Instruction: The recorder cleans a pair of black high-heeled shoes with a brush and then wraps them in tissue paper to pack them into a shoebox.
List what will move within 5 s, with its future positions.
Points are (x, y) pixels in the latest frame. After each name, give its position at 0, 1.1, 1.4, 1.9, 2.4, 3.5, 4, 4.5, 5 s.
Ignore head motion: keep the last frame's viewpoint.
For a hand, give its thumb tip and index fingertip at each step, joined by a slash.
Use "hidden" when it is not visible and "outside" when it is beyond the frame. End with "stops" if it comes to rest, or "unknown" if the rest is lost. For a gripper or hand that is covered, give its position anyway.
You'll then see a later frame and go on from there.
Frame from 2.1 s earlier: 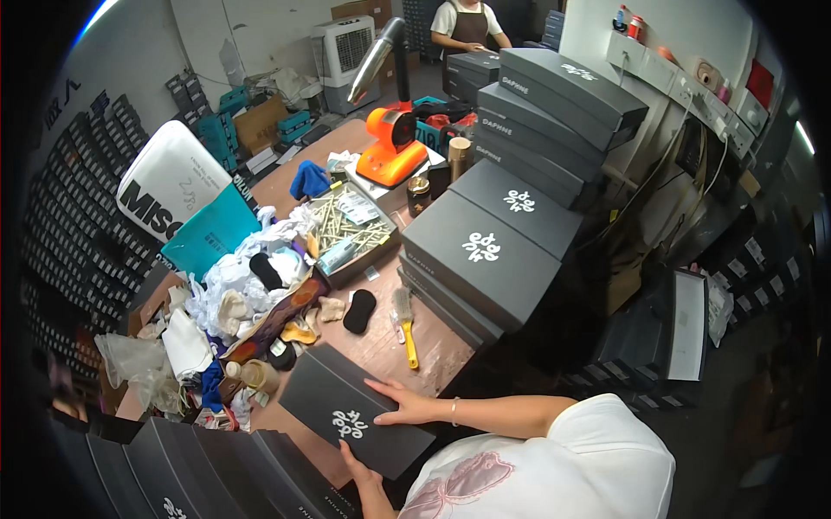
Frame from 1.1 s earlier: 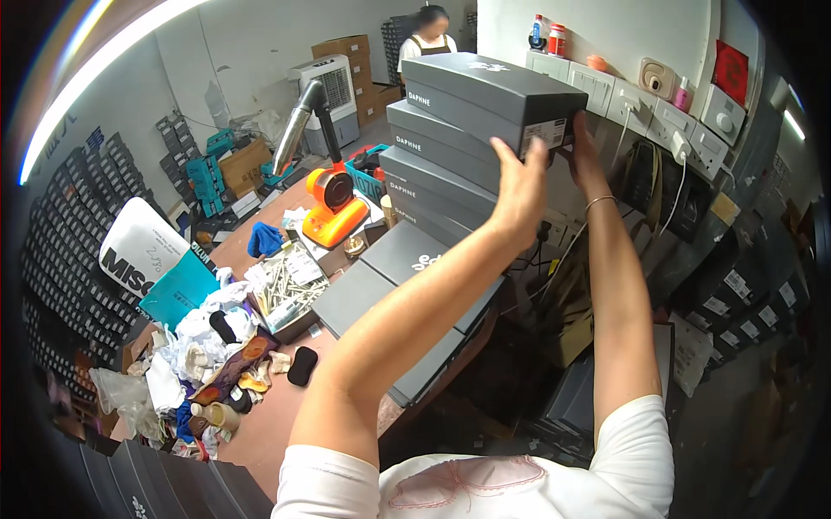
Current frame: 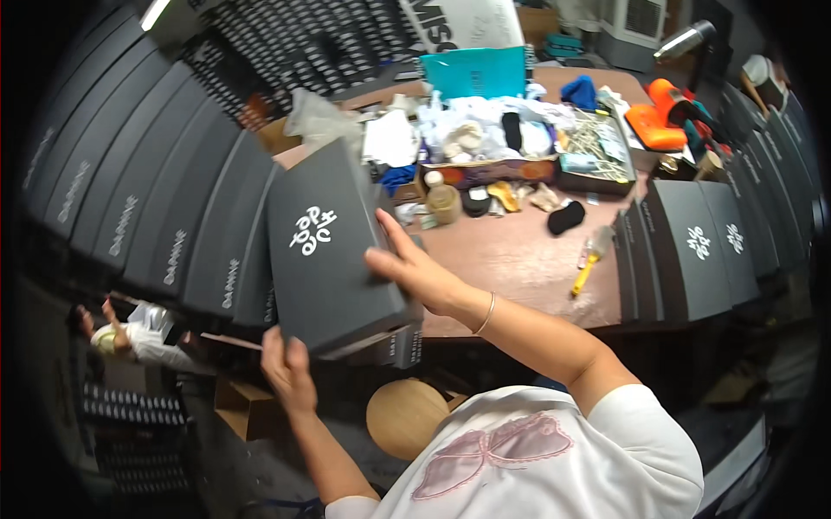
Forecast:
dark gray shoebox base: (348, 266) (510, 305) (507, 300) (529, 269) (530, 271) (531, 262) (526, 252) stops
dark gray shoebox lid with white interior: (331, 249) (508, 303) (506, 299) (528, 271) (457, 281) (455, 274) stops
black high-heeled shoe: hidden hidden hidden hidden (549, 269) (549, 269) (541, 270) (561, 233) (563, 250)
white wrapping tissue sheet: hidden hidden hidden hidden (524, 275) (524, 276) (516, 284) (480, 285) (483, 275)
small desiccant packet: hidden (484, 202) (513, 199) hidden hidden hidden hidden hidden hidden
left hand: (293, 337)/(292, 332) (494, 319)/(482, 319) (492, 314)/(481, 313) (495, 271)/(503, 279) (487, 306)/(484, 298) (517, 270)/(501, 245) (469, 294)/(467, 281) (451, 285)/(446, 274) (462, 313)/(463, 299)
right hand: (368, 258)/(379, 214) (490, 197)/(492, 196) (519, 191)/(521, 189) (565, 259)/(558, 273) (554, 338)/(557, 335) (543, 337)/(544, 334) (537, 261)/(527, 250) (572, 227)/(566, 217) (576, 241)/(566, 232)

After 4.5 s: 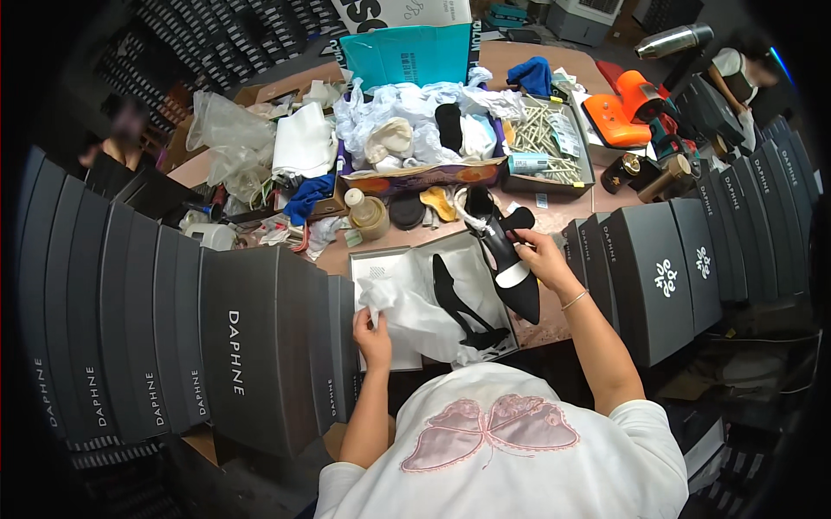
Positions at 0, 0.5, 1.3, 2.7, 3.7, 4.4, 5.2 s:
black high-heeled shoe: (504, 257) (509, 289) (389, 311) (396, 314) stops
black high-heeled shoe: (461, 308) (461, 308) (454, 308) (464, 335) (446, 345) (448, 336) (460, 328)
white wrapping tissue sheet: (415, 315) (417, 314) (466, 302) stops
white foam shoe insert: hidden hidden hidden (457, 315) (430, 323) (463, 329) (500, 320)
left hand: (384, 319)/(376, 308) (400, 346)/(398, 330) (386, 314)/(374, 303) (439, 329)/(464, 328) (412, 336)/(452, 331) (465, 338)/(465, 330) (433, 318)/(467, 320)
right hand: (517, 249)/(509, 236) (524, 274)/(512, 263) (481, 339)/(483, 333) (461, 328)/(471, 320) (446, 329)/(446, 322) (482, 323)/(482, 311) (501, 332)/(504, 324)

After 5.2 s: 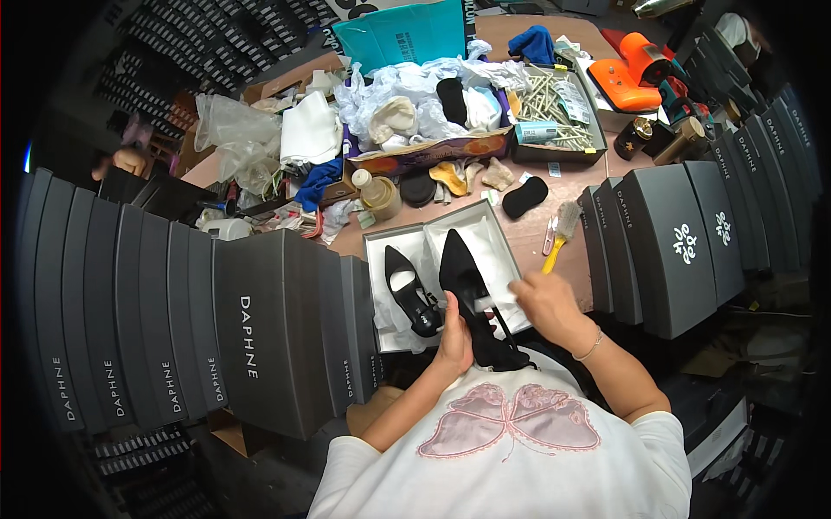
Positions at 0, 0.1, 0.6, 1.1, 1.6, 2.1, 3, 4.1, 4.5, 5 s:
black high-heeled shoe: (475, 301) (479, 299) (463, 316) (444, 319) (471, 311) (504, 311) (551, 255) stops
white wrapping tissue sheet: (483, 253) (483, 253) (483, 253) (483, 253) (483, 253) (483, 253) (468, 250) (469, 267) (476, 259) (476, 259)
white foam shoe insert: (514, 291) (486, 290) (456, 298) (431, 299) (463, 291) (493, 287) (544, 244) stops
white foam shoe insert: hidden hidden hidden hidden hidden hidden hidden (534, 260) (500, 267) (398, 285)
left hand: (447, 291)/(483, 293) (443, 292)/(479, 290) (437, 307)/(471, 307) (431, 303)/(457, 312) (473, 301)/(485, 300) (500, 294)/(521, 292) (458, 217)/(452, 205) (480, 287)/(486, 262) (406, 301)/(400, 301) (401, 311)/(391, 294)
right hand: (517, 304)/(520, 295) (507, 304)/(513, 303) (465, 289)/(468, 281) (497, 294)/(490, 274) (492, 329)/(490, 307) (503, 287)/(493, 241) (496, 324)/(483, 303) (536, 257)/(539, 250) (502, 276)/(504, 264) (406, 276)/(401, 272)

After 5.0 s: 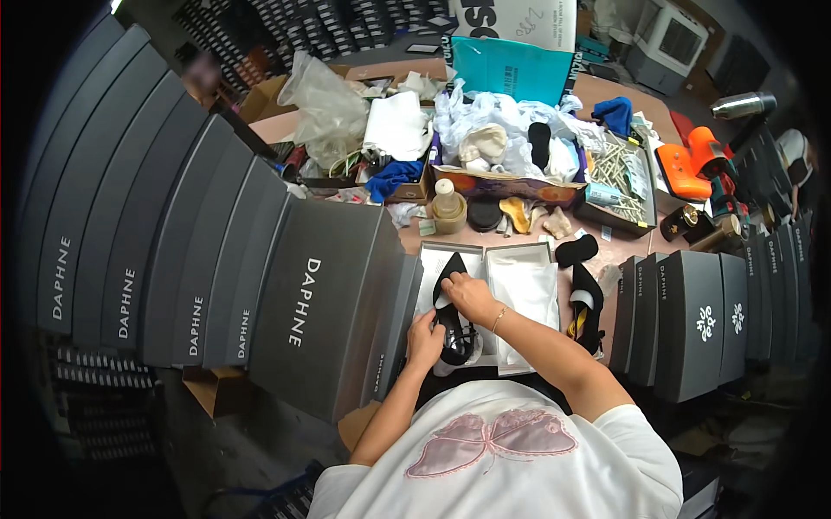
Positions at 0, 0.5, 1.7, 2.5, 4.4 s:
black high-heeled shoe: (453, 311) (475, 311) (443, 291) stops
white foam shoe insert: (444, 298) (465, 288) hidden hidden (443, 282)
crumpled white stuffing paper: hidden hidden (564, 136) (542, 170) (519, 305)
left hand: (439, 324)/(432, 306) (449, 330)/(452, 310) (552, 193)/(541, 192) (533, 171)/(529, 169) (499, 271)/(503, 273)
right hand: (454, 292)/(451, 287) (469, 287)/(453, 253) (564, 146)/(563, 140) (562, 172)/(560, 161) (541, 282)/(545, 281)

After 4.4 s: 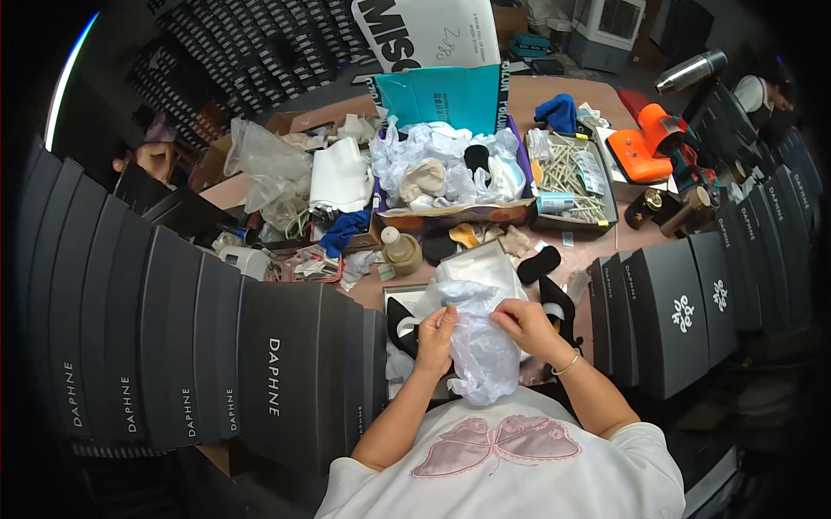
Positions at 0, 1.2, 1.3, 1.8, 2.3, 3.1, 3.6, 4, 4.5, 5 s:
crumpled white stuffing paper: (478, 340) (473, 325) (490, 311) (478, 346) (497, 326) (476, 354) (477, 330) (477, 349) (490, 321) (477, 196)
left hand: (453, 311)/(459, 310) (448, 331)/(462, 312) (468, 339)/(471, 319) (459, 326)/(471, 315) (460, 363)/(461, 343) (468, 351)/(473, 332) (462, 333)/(464, 322) (466, 341)/(471, 333) (482, 323)/(484, 312) (476, 215)/(471, 199)
right hand: (495, 315)/(500, 313) (488, 301)/(471, 288) (502, 289)/(490, 274) (520, 331)/(503, 278) (518, 287)/(518, 283) (505, 357)/(479, 336) (492, 347)/(480, 329) (503, 351)/(485, 326) (514, 312)/(499, 279) (521, 86)/(522, 66)

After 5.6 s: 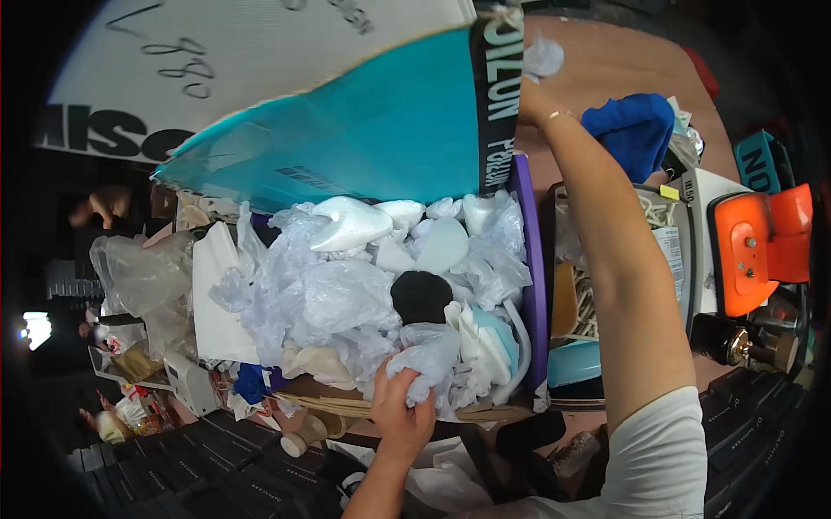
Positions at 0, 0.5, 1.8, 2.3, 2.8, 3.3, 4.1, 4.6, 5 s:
black high-heeled shoe: (344, 480) (344, 480) (344, 480) (373, 470) outside outside outside outside outside
white foam shoe insert: (354, 483) (354, 483) (354, 483) (365, 452) outside outside outside hidden hidden
crumpled white stuffing paper: (426, 363) (405, 409) outside outside outside hidden hidden hidden hidden
crumpled translucent white tissue sheet: outside (407, 349) (436, 283) stops
left hand: (422, 383)/(413, 367) (408, 427)/(392, 412) outside (384, 473)/(365, 457) outside outside outside outside outside/(360, 507)
right hand: (490, 110)/(498, 101) (448, 218)/(443, 201) outside outside outside outside/(404, 516) outside outside outside/(376, 511)

